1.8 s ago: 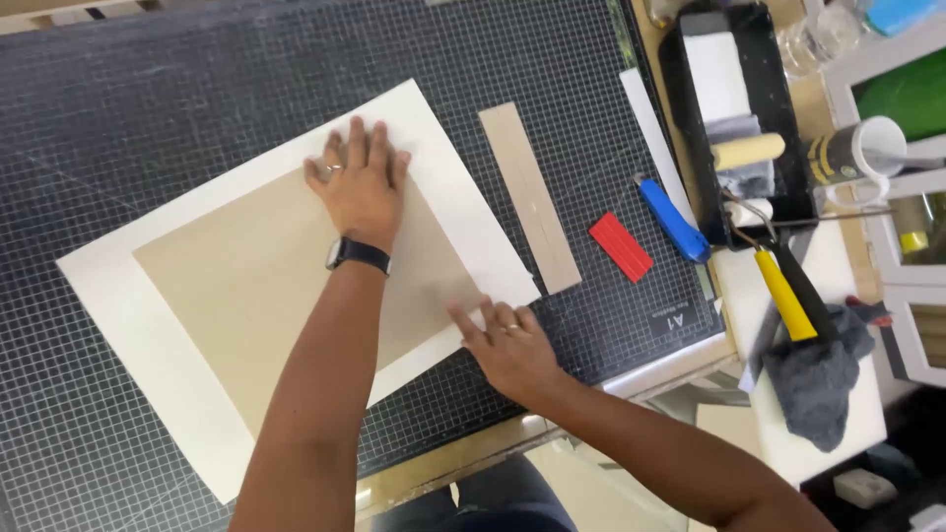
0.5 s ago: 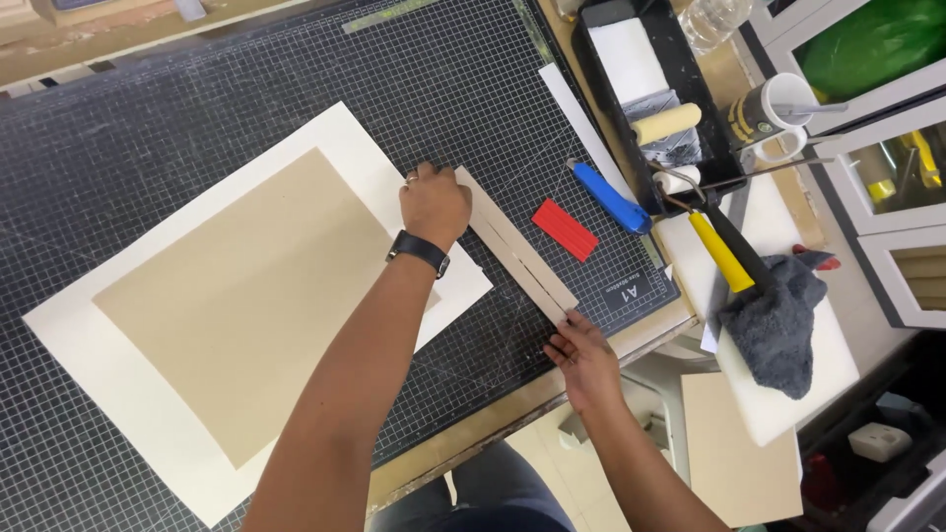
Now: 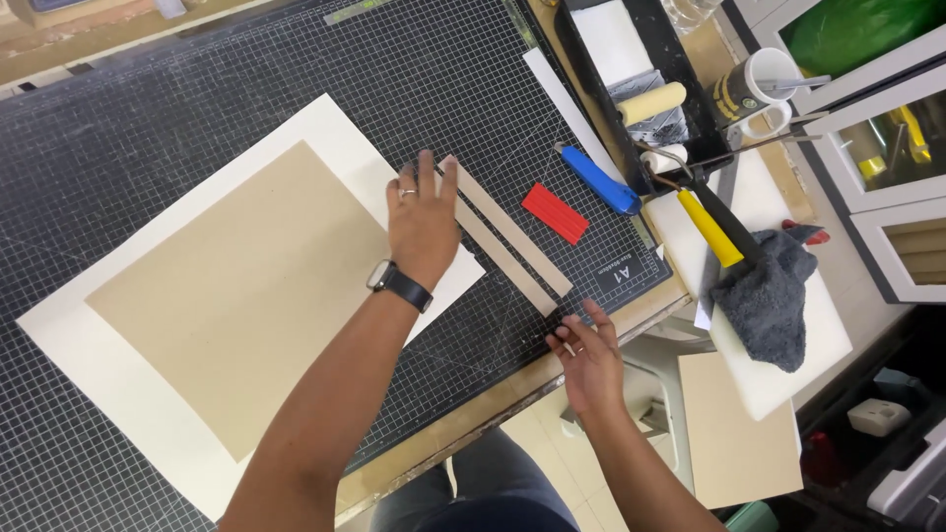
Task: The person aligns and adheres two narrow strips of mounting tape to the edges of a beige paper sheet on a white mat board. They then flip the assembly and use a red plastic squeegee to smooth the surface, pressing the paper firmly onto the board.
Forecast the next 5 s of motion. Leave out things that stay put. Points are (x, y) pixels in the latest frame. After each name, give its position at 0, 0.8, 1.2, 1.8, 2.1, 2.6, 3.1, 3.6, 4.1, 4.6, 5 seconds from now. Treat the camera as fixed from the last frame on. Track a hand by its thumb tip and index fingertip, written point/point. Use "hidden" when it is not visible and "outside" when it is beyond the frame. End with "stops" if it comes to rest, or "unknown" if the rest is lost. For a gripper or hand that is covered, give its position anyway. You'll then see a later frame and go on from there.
narrow beige strip: (498, 251) (547, 309) (555, 318) (632, 343) (504, 272) (384, 213) (365, 205) stops
left hand: (435, 218)/(450, 166) (496, 281)/(501, 233) (585, 358)/(644, 324) (672, 348)/(650, 221) (522, 254)/(463, 161) (312, 178)/(290, 149) (324, 178)/(313, 159) (323, 179)/(315, 154) (324, 180)/(315, 154) (323, 181)/(315, 156) (336, 183)/(317, 156)
right hand: (573, 317)/(584, 303) (626, 362)/(639, 361) (650, 377)/(656, 372) (635, 353)/(662, 334) (518, 309)/(530, 272) (389, 222)/(389, 186) (368, 210)/(360, 180) (367, 212)/(359, 185) stops

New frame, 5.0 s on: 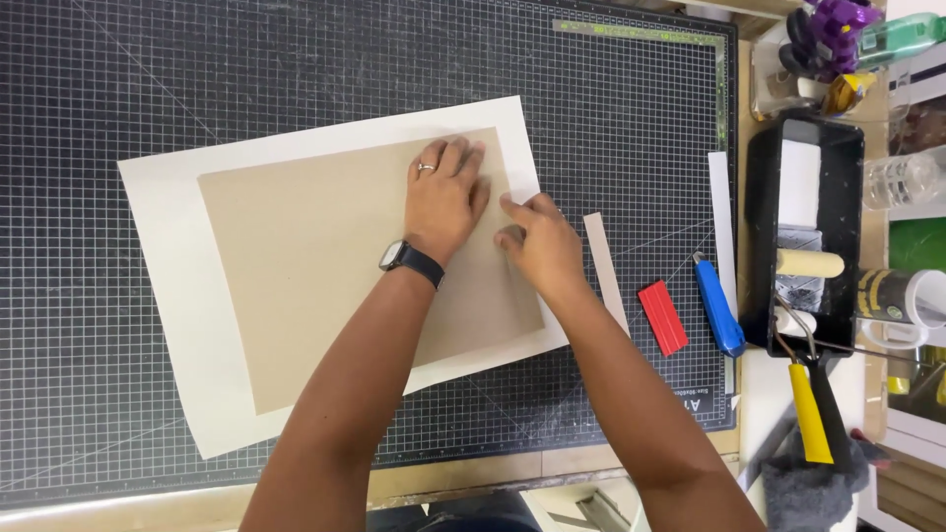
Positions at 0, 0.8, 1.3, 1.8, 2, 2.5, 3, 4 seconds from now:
left hand: (484, 185)/(480, 150) (497, 221)/(499, 191) (519, 328)/(508, 245) (520, 314)/(510, 247) (524, 314)/(520, 245) (522, 312)/(520, 242) (510, 288)/(504, 230) (493, 202)/(484, 156)
right hand: (502, 238)/(503, 203) (518, 290)/(527, 247) (533, 288)/(536, 252) (534, 286)/(533, 255) (534, 281)/(529, 249) (494, 171)/(484, 160) (496, 171)/(496, 136) (498, 160)/(492, 129)

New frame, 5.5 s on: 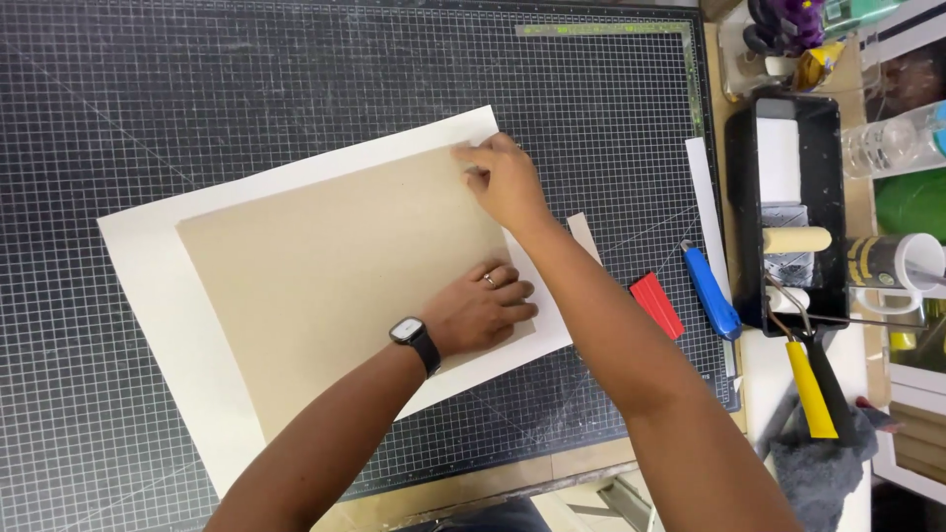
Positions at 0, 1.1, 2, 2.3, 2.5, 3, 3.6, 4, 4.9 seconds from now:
white sheet with beige board: (343, 297) (343, 304) (341, 316) (321, 342) (295, 342) (280, 332) (282, 333) (278, 315) (287, 314)
narrow beige strip: (495, 239) (487, 247) (487, 289) (441, 413) (325, 467) (193, 441) (180, 438) (135, 371) (131, 374)
left hand: (512, 322)/(528, 312) (532, 360)/(527, 322) (498, 429)/(492, 380) (286, 419)/(245, 383) (292, 342)/(252, 300) (335, 262)/(288, 210) (368, 219)/(324, 170) (402, 208)/(383, 160) (426, 170)/(409, 112)
right hand: (471, 177)/(454, 158) (467, 181)/(447, 151) (476, 193)/(466, 167) (492, 337)/(509, 320) (418, 474)/(432, 443) (341, 488)/(333, 419) (441, 349)/(448, 299) (453, 381)/(454, 344) (479, 381)/(486, 339)

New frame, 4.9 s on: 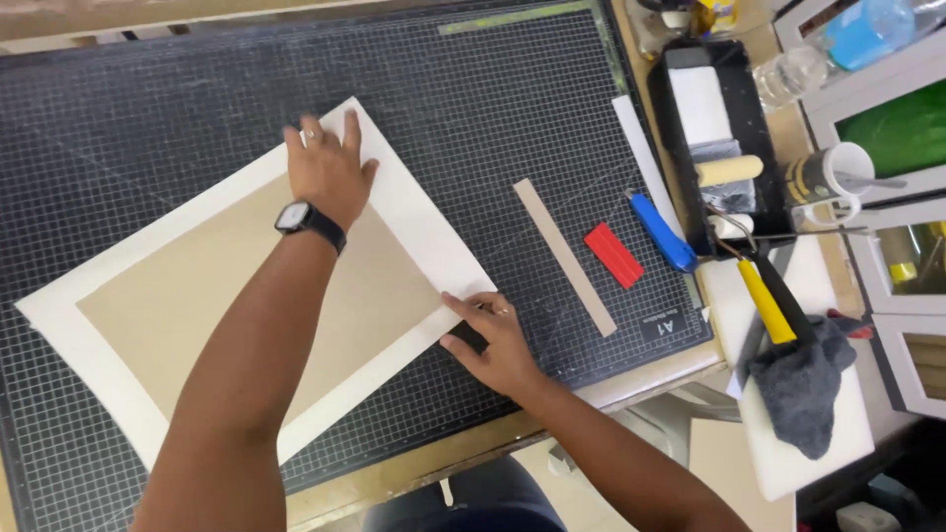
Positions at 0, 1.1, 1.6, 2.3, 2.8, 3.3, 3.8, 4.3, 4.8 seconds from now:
narrow beige strip: (565, 257) (633, 277) (529, 260) (398, 221) stops
left hand: (374, 163)/(350, 115) (562, 287)/(578, 239) (504, 314)/(488, 253) (336, 183)/(330, 167) (338, 185)/(332, 162) (340, 182)/(337, 161) stops
right hand: (447, 338)/(445, 298) (595, 358)/(610, 324) (517, 277)/(538, 245) (390, 224)/(383, 189) (383, 224)/(375, 194) stops

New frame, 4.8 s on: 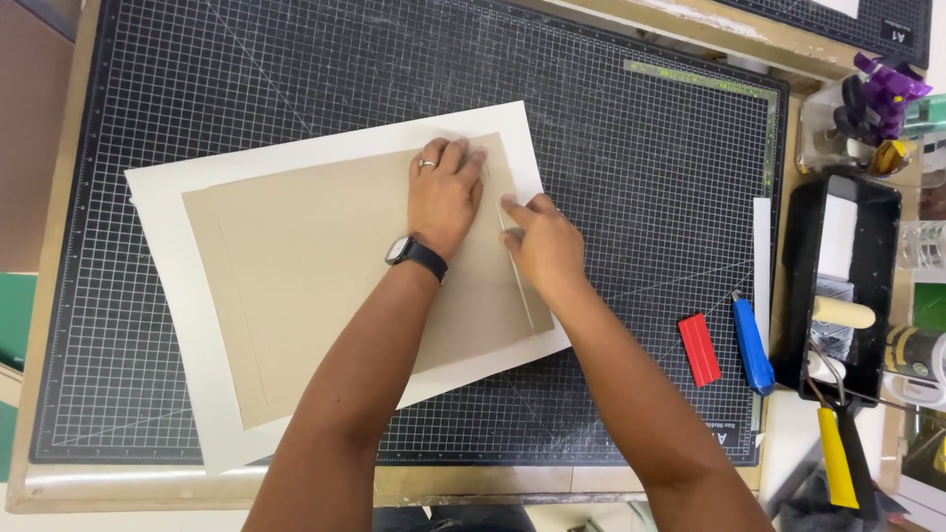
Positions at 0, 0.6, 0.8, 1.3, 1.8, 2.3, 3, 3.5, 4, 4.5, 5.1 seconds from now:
left hand: (475, 174)/(482, 155) (494, 190)/(481, 154) (490, 191)/(479, 155) (504, 228)/(498, 192) (524, 306)/(511, 244) (522, 305)/(520, 241) (530, 309)/(517, 244) (530, 313)/(519, 239) (532, 311)/(520, 243) (527, 312)/(518, 245) (527, 300)/(513, 243)
right hand: (510, 239)/(505, 206) (510, 240)/(503, 210) (514, 254)/(515, 212) (522, 283)/(528, 250) (526, 286)/(529, 252) (536, 264)/(527, 247) (534, 243)/(523, 222) (523, 230)/(509, 207) (509, 196)/(500, 172) (503, 192)/(483, 156) (513, 183)/(482, 152)

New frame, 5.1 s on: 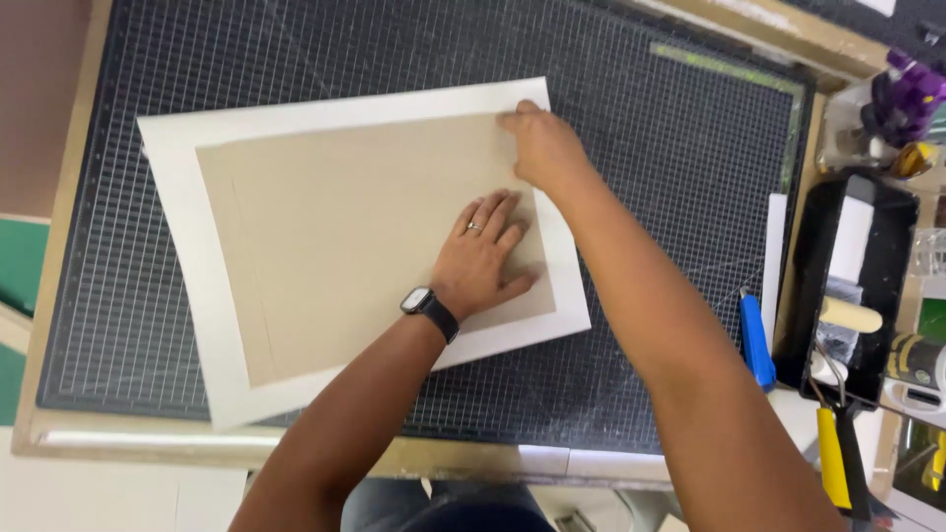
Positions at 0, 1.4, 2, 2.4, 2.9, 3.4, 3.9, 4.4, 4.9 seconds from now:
white sheet with beige board: (368, 242) (368, 242) (368, 242) (368, 242) (368, 242) (377, 235) (437, 210) (460, 265) (458, 273)
narrow beige strip: (236, 265) (236, 265) (236, 265) (236, 265) (236, 265) (237, 228) hidden hidden hidden
narrow beige strip: (525, 213) (522, 210) (526, 209) (526, 211) (526, 211) (538, 227) hidden hidden hidden
red plastic squeegee: (706, 339) (706, 339) (706, 339) (706, 339) (706, 339) (708, 338) (708, 335) (680, 327) (588, 197)
left hand: (535, 281)/(526, 223) (537, 293)/(555, 261) (538, 296)/(553, 290) (545, 351)/(550, 305) (497, 363)/(522, 323) (411, 357)/(450, 336) (483, 145)/outside (532, 249)/(540, 201) (545, 283)/(536, 231)
right hand: (529, 163)/(500, 128) (511, 138)/(494, 115) (513, 140)/(499, 111) (509, 148)/(499, 119) (520, 171)/(528, 133) (738, 332)/(726, 356) (697, 334)/(721, 325) (671, 338)/(694, 309) (595, 203)/(585, 186)

